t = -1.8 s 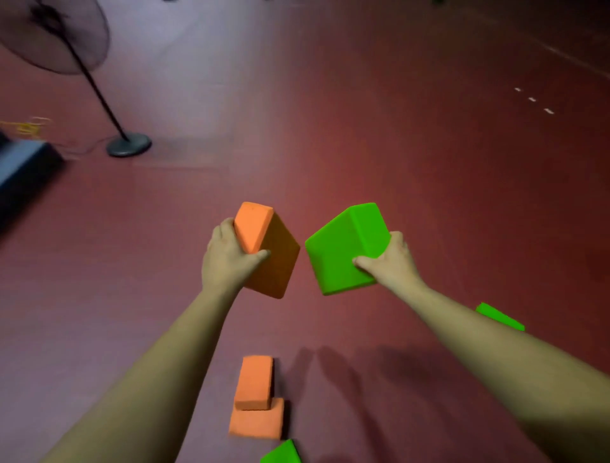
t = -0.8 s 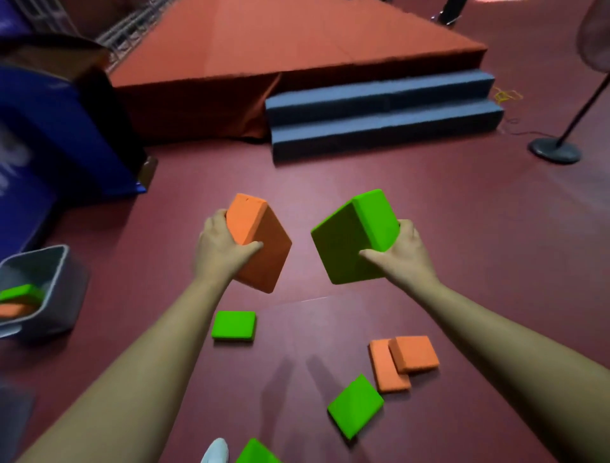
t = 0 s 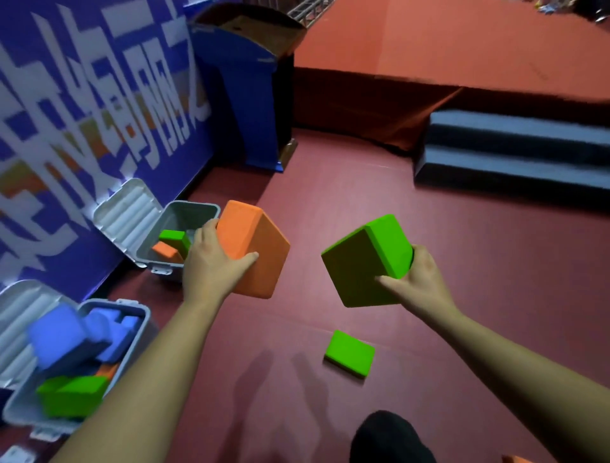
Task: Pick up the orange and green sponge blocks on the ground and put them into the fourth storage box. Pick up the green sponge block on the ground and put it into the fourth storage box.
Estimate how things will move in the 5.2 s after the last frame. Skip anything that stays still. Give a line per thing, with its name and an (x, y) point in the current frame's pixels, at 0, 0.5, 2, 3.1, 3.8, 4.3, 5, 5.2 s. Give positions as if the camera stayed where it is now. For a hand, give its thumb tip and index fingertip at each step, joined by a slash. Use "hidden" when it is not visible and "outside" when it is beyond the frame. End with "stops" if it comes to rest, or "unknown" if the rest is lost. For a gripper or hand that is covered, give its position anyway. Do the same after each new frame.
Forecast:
orange sponge block: (254, 248) (148, 206) (116, 130) (173, 215) (175, 220) (175, 220) (175, 220) hidden
green sponge block: (367, 262) (231, 182) (144, 117) (182, 208) (188, 219) (188, 219) hidden hidden
left hand: (256, 252)/(216, 220) (152, 213)/(108, 201) (121, 137)/(95, 139) (181, 216)/(164, 217) (120, 170)/(114, 174) (31, 60)/(15, 64) (159, 93)/(160, 97) (246, 113)/(253, 119)
right hand: (378, 277)/(402, 255) (240, 186)/(252, 170) (151, 110)/(151, 105) (180, 207)/(175, 201) (137, 149)/(138, 148) (73, 49)/(70, 48) (113, 80)/(92, 84) (164, 102)/(141, 110)

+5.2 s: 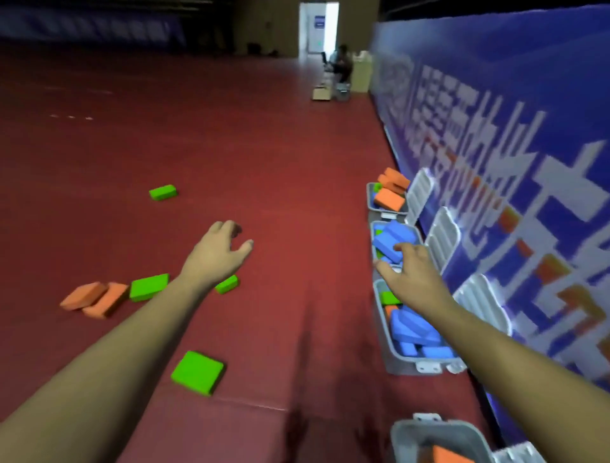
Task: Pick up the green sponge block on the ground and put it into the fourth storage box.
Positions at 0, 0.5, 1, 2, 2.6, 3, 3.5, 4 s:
green sponge block: (198, 371) (198, 371) (198, 371) (198, 371) (189, 351) (169, 275) (176, 249) (193, 264)
green sponge block: (227, 284) (227, 284) (227, 284) (227, 284) (227, 284) (227, 284) (227, 284) (220, 273)
left hand: (249, 243)/(240, 236) (61, 230)/(54, 228) (60, 235)/(53, 237) (174, 344)/(171, 348) (176, 339)/(173, 344) (152, 272)/(147, 280) (175, 253)/(167, 255) (195, 268)/(185, 268)
right hand: (375, 263)/(394, 253) (174, 225)/(194, 217) (146, 226)/(159, 221) (201, 333)/(209, 338) (192, 340)/(205, 348) (178, 276)/(181, 281) (204, 260)/(209, 266) (221, 283)/(236, 276)

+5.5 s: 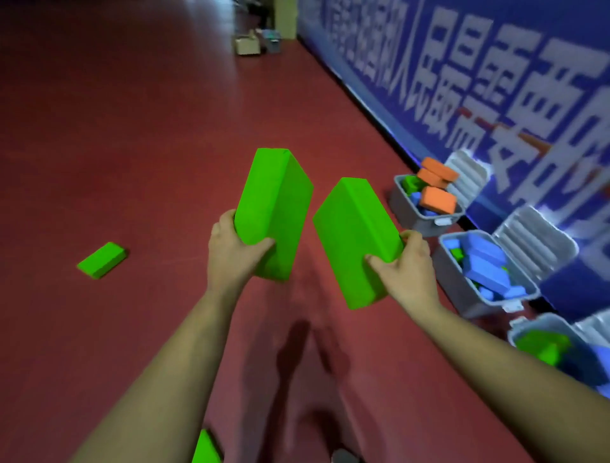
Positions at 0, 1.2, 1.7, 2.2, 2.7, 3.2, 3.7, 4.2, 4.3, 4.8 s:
green sponge block: (274, 212) outside outside hidden outside outside outside outside outside outside
green sponge block: (357, 241) hidden hidden hidden outside outside outside outside outside outside
left hand: (273, 241)/(240, 214) outside outside unknown

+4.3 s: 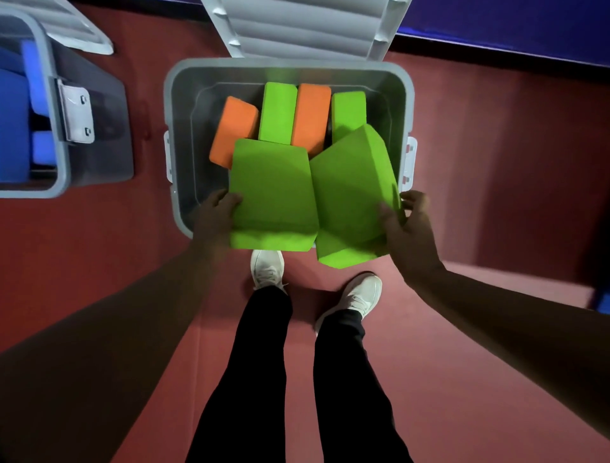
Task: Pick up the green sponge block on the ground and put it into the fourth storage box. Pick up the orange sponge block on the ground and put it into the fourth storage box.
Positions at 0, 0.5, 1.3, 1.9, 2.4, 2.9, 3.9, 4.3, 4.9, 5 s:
green sponge block: (274, 196) (246, 176) (330, 151) (309, 144) stops
green sponge block: (356, 197) (336, 196) (330, 246) (330, 246) (330, 246) hidden hidden hidden hidden hidden
left hand: (242, 193)/(243, 194) (205, 198)/(219, 193) (272, 160)/(262, 158) unknown
right hand: (382, 203)/(397, 199) (369, 205)/(372, 199) (366, 155)/(383, 150) unknown

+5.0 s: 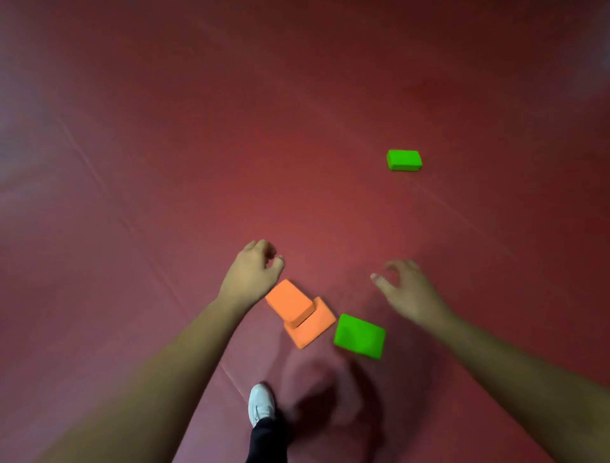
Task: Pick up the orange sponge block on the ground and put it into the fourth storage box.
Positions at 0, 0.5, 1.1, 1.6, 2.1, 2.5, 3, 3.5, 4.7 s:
orange sponge block: (289, 302) (289, 302) (288, 300) (277, 304) (307, 215) (410, 76) (562, 64) outside hidden
orange sponge block: (311, 324) (311, 324) (311, 324) (307, 325) (357, 225) (485, 115) outside outside hidden
left hand: (278, 259)/(273, 261) (294, 277)/(293, 281) (292, 297)/(284, 307) (283, 310)/(265, 308) (310, 224)/(289, 215) (420, 80)/(373, 51) (562, 60)/(521, 55) outside unknown
right hand: (372, 281)/(383, 275) (335, 277)/(340, 281) (328, 314)/(338, 312) (307, 319)/(322, 309) (359, 223)/(379, 213) (491, 112)/(534, 89) outside outside unknown

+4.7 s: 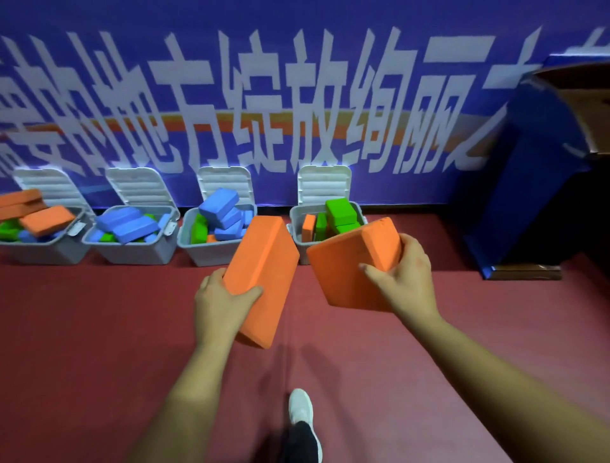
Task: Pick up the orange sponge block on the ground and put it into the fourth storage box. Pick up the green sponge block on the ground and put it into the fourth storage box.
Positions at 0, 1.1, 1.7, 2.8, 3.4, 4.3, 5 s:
orange sponge block: (262, 278) (304, 112) (294, 121) (312, 200) (310, 194) (310, 194) hidden
orange sponge block: (355, 265) (342, 122) (321, 143) (309, 192) (309, 192) hidden hidden
left hand: (260, 287)/(231, 272) (301, 125)/(286, 127) (294, 132)/(285, 135) (306, 211)/(302, 211) (299, 199)/(295, 200) (280, 46)/(272, 45) (189, 87)/(168, 93)
right hand: (363, 265)/(394, 237) (345, 117)/(357, 107) (324, 142)/(333, 136) (315, 208)/(323, 211) (315, 202)/(320, 203) (313, 54)/(318, 52) (223, 72)/(217, 69)

